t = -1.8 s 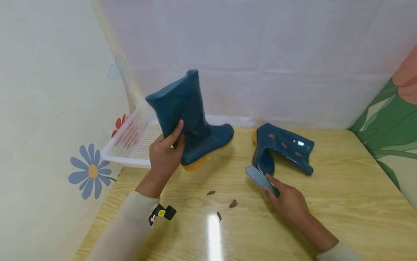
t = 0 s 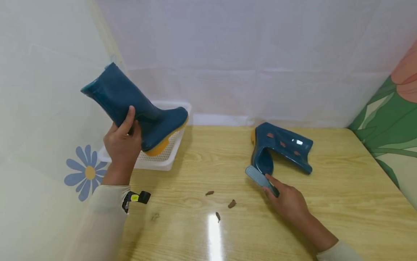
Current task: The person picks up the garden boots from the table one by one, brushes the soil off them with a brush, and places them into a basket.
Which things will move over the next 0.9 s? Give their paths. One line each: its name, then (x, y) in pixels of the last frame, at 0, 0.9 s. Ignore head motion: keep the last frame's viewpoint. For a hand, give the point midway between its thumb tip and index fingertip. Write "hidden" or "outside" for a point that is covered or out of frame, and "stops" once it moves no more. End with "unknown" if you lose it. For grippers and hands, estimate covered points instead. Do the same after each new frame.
dark teal rubber boot: (140, 116) (144, 124)
left hand: (126, 113) (132, 120)

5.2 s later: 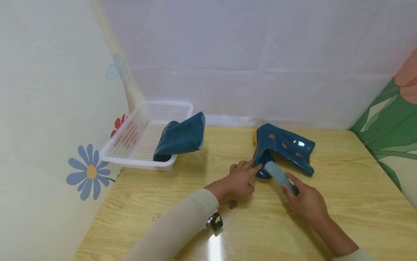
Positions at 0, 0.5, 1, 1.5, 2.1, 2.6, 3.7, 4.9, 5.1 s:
dark teal rubber boot with soil spots: (278, 146) (275, 149) (264, 154) (262, 155) (262, 155) (263, 150) (251, 143) (243, 145) (243, 147)
light blue hand brush: (281, 178) (281, 178) (281, 178) (283, 178) (284, 175) (294, 173) (296, 177) (294, 179) (292, 179)
left hand: (249, 174) (240, 172) (222, 174) (227, 175) (251, 184) (255, 168) (243, 146) (230, 139) (228, 143)
right hand: (278, 179) (278, 180) (278, 180) (280, 180) (281, 178) (292, 174) (293, 181) (291, 182) (289, 182)

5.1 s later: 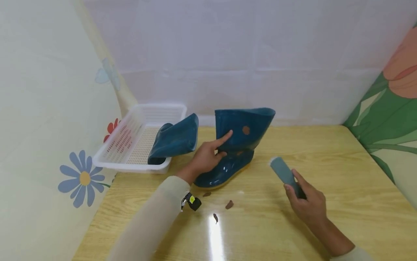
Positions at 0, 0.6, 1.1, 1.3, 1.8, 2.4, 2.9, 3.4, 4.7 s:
light blue hand brush: (286, 176) (272, 175) (257, 167) (254, 165) stops
right hand: (284, 179) (269, 178) (255, 170) (251, 168) stops

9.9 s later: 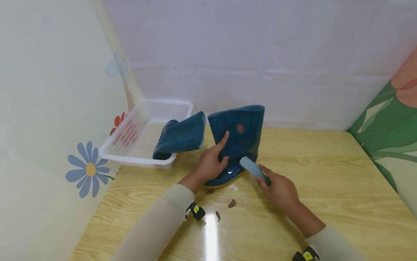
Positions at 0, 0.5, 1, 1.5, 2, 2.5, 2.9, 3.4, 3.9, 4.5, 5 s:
light blue hand brush: (255, 170) (263, 171) (266, 177) (261, 172) (272, 175) (265, 164) (257, 150) (255, 142) (256, 142) (254, 145) (256, 145)
right hand: (251, 172) (259, 173) (263, 178) (258, 174) (268, 176) (263, 167) (256, 154) (253, 146) stops

